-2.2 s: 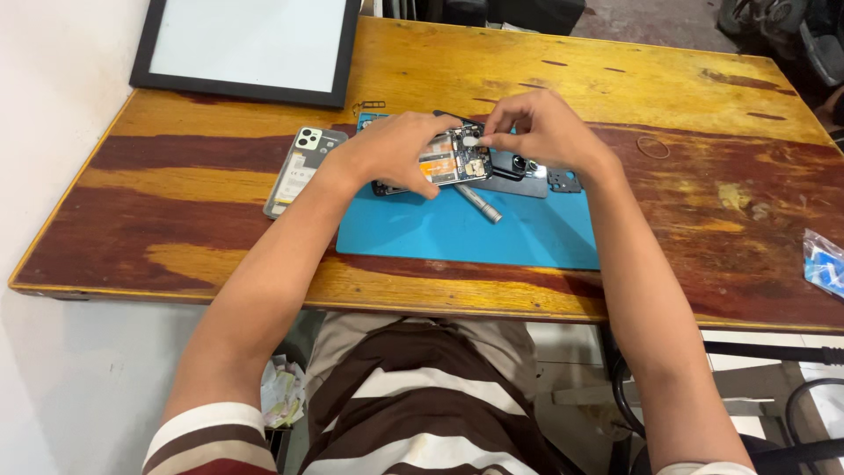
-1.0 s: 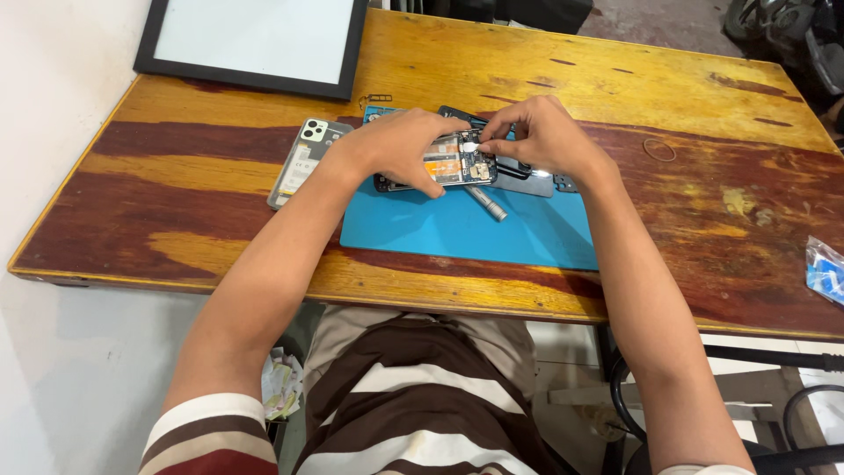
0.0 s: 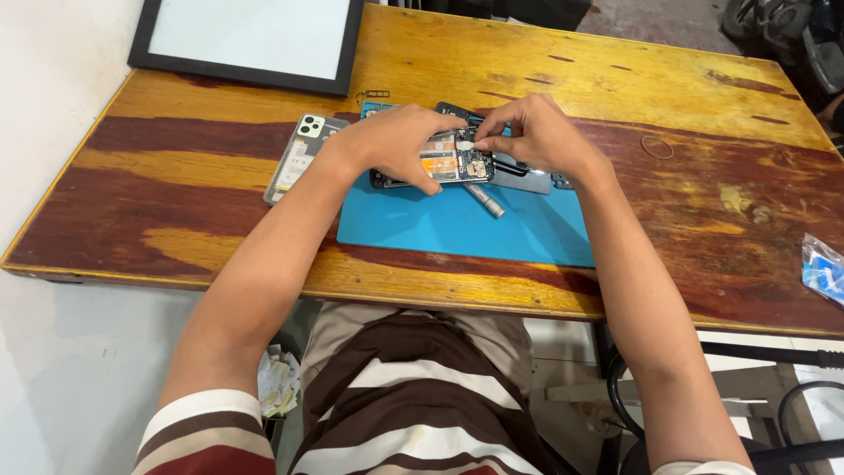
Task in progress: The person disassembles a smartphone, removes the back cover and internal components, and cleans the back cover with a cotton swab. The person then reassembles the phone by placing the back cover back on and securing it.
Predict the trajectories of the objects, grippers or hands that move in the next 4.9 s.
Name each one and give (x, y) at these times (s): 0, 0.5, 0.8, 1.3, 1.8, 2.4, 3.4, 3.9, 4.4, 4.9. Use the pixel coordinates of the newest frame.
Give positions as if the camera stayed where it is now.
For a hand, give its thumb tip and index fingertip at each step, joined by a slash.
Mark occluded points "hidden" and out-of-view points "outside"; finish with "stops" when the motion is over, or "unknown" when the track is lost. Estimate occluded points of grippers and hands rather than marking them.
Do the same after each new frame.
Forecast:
opened phone chassis with circuit board: (439, 158) (438, 156) (437, 155) (437, 155) (442, 142) (452, 131) (448, 128) (448, 93) (462, 89) (454, 90)
flat metal pry tool: (472, 145) (477, 154) (472, 155) (473, 155) (511, 111) (511, 106) (504, 94) (526, 73) (512, 156) hidden
left hand: (431, 193)/(462, 122) (429, 190)/(457, 118) (429, 191)/(456, 118) (430, 190)/(457, 118) (441, 174)/(476, 100) (455, 165)/(487, 101) (455, 160)/(476, 101) (471, 127)/(473, 60) (469, 86)/(487, 56) (459, 74)/(471, 58)
right hand: (481, 147)/(476, 137) (490, 154)/(481, 146) (484, 156)/(478, 148) (482, 158)/(481, 148) (486, 128)/(509, 116) (486, 115)/(489, 127) (488, 108)/(488, 122) (505, 76)/(500, 90) (495, 80)/(493, 100) (497, 73)/(475, 83)

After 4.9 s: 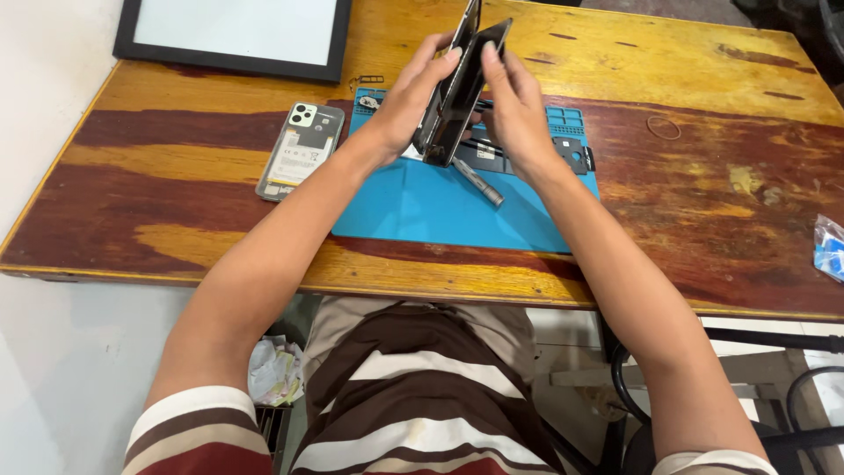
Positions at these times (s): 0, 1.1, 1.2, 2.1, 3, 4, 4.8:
opened phone chassis with circuit board: (448, 73) (381, 65) (391, 71) (397, 156) (388, 160) stops
phone display panel with orange flex cable: (470, 90) (501, 65) (518, 59) (493, 60) (391, 63) (362, 67) (410, 69)
flat metal pry tool: hidden (537, 52) (556, 43) (535, 44) (511, 70) (446, 87) (469, 67)
left hand: (452, 55)/(466, 38) (376, 13)/(406, 47) (390, 39)/(410, 60) (442, 156)/(432, 114) (376, 2)/(414, 13) outside/(386, 20) (373, 5)/(443, 34)
right hand: (492, 53)/(470, 64) (511, 56)/(506, 54) (532, 45)/(526, 40) (512, 50)/(503, 39) (492, 70)/(504, 84) (447, 95)/(447, 85) (476, 70)/(479, 70)

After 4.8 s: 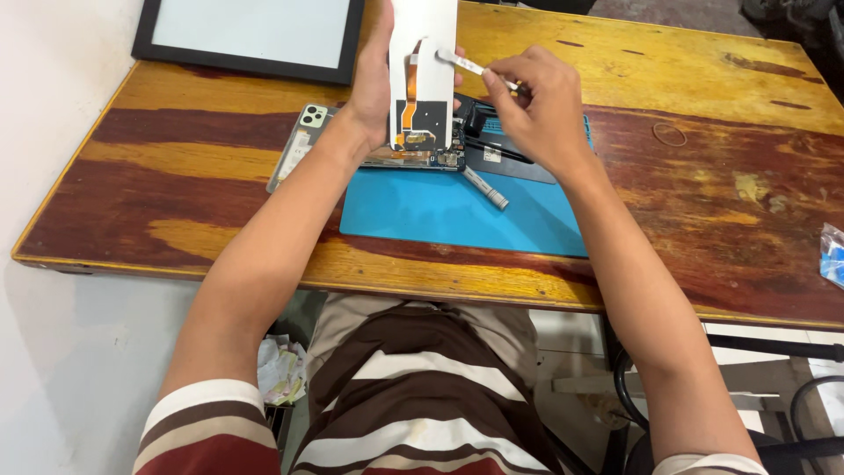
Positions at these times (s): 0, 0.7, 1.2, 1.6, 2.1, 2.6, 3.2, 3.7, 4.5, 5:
phone display panel with orange flex cable: (422, 71) (433, 84) (429, 83) (430, 81) (436, 91) (437, 91) (431, 89) (431, 98) (439, 104) (430, 141)
flat metal pry tool: (480, 70) (484, 64) (492, 58) (490, 60) (499, 56) (499, 52) (496, 54) (464, 50) (509, 32) (530, 74)
left hand: (388, 9)/(456, 38) (458, 77)/(465, 48) (455, 72)/(460, 24) (454, 72)/(461, 48) (459, 83)/(466, 62) (461, 86)/(471, 67) (451, 59)/(460, 31) (446, 44)/(454, 51) (459, 50)/(466, 59) (467, 88)/(473, 108)
right hand: (488, 74)/(491, 73) (496, 75)/(485, 56) (500, 70)/(491, 51) (500, 73)/(491, 53) (504, 66)/(499, 50) (507, 62)/(502, 44) (504, 66)/(496, 35) (489, 87)/(468, 45) (512, 50)/(513, 34) (532, 46)/(531, 57)

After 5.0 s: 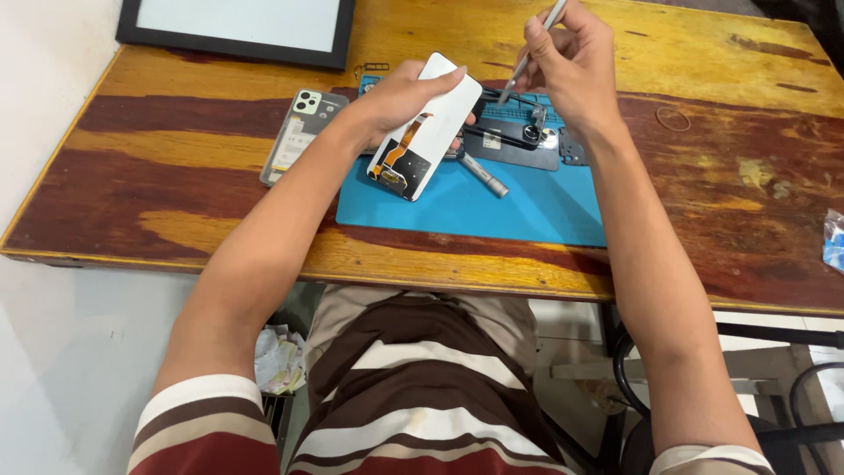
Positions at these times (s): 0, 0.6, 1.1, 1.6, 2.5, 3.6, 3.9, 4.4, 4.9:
flat metal pry tool: (529, 55) (524, 55) (522, 58) (522, 61) (517, 61) (514, 62) (516, 65) (509, 66) (530, 36)
left hand: (463, 71)/(469, 92) (468, 76)/(473, 98) (460, 51)/(474, 107) (448, 39)/(492, 87) (450, 45)/(485, 97) stops
right hand: (531, 25)/(529, 37) (530, 29)/(535, 32) (523, 34)/(525, 35) (537, 25)/(526, 27) (530, 33)/(529, 35) (524, 32)/(520, 32) (531, 31)/(523, 29) (519, 38)/(513, 28) (515, 47)/(511, 66)

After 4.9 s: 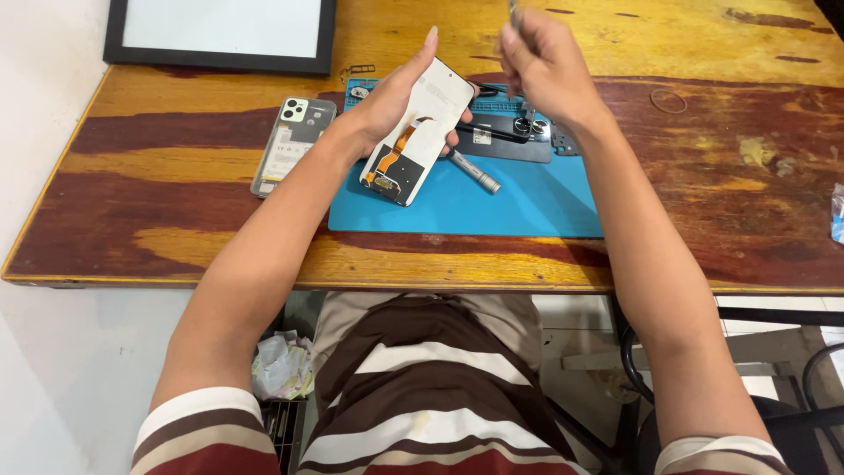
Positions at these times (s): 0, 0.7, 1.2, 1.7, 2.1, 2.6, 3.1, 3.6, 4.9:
flat metal pry tool: (514, 18) (492, 55) (488, 55) (489, 54) (488, 52) (509, 46) (492, 46) (487, 50) (447, 94)
left hand: (430, 34)/(476, 92) (425, 28)/(468, 90) (427, 31)/(468, 89) (425, 31)/(466, 91) (423, 32)/(464, 89) (401, 14)/(476, 99) stops
right hand: (499, 31)/(498, 52) (473, 86)/(476, 90) (473, 87)/(474, 94) (472, 89)/(473, 95) (470, 89)/(473, 96) (504, 18)/(484, 43) (477, 42)/(470, 51) (474, 44)/(467, 52) (464, 90)/(495, 99)

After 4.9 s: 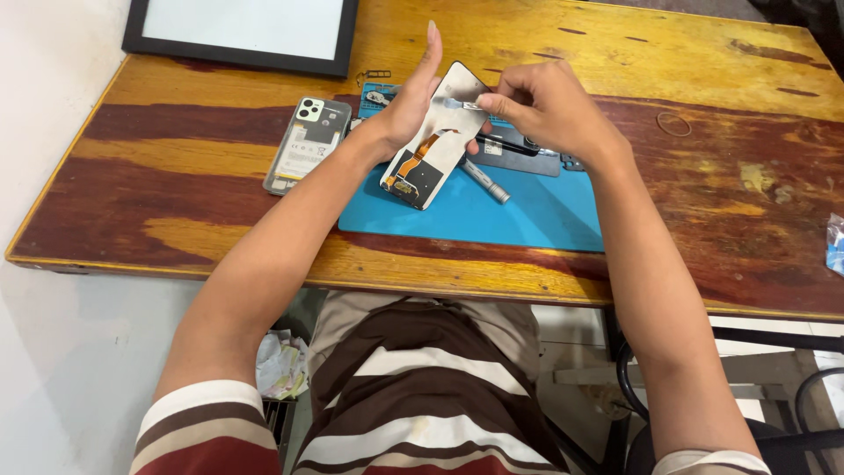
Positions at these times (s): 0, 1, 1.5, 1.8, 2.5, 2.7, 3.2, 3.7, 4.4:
flat metal pry tool: (466, 106) (464, 111) (454, 121) (453, 123) (439, 142) (441, 142) (441, 143) (442, 133) (446, 139)
left hand: (425, 28)/(493, 97) (421, 30)/(496, 82) (423, 31)/(491, 67) (422, 32)/(491, 79) (420, 26)/(496, 84) (419, 27)/(497, 82) (421, 26)/(499, 85) (420, 32)/(494, 88) (425, 26)/(498, 79)
right hand: (482, 102)/(511, 114) (478, 113)/(519, 116) (465, 124)/(504, 127) (463, 126)/(502, 129) (449, 143)/(482, 145) (454, 149)/(491, 142) (453, 149)/(491, 144) (449, 138)/(486, 143) (458, 144)/(501, 141)

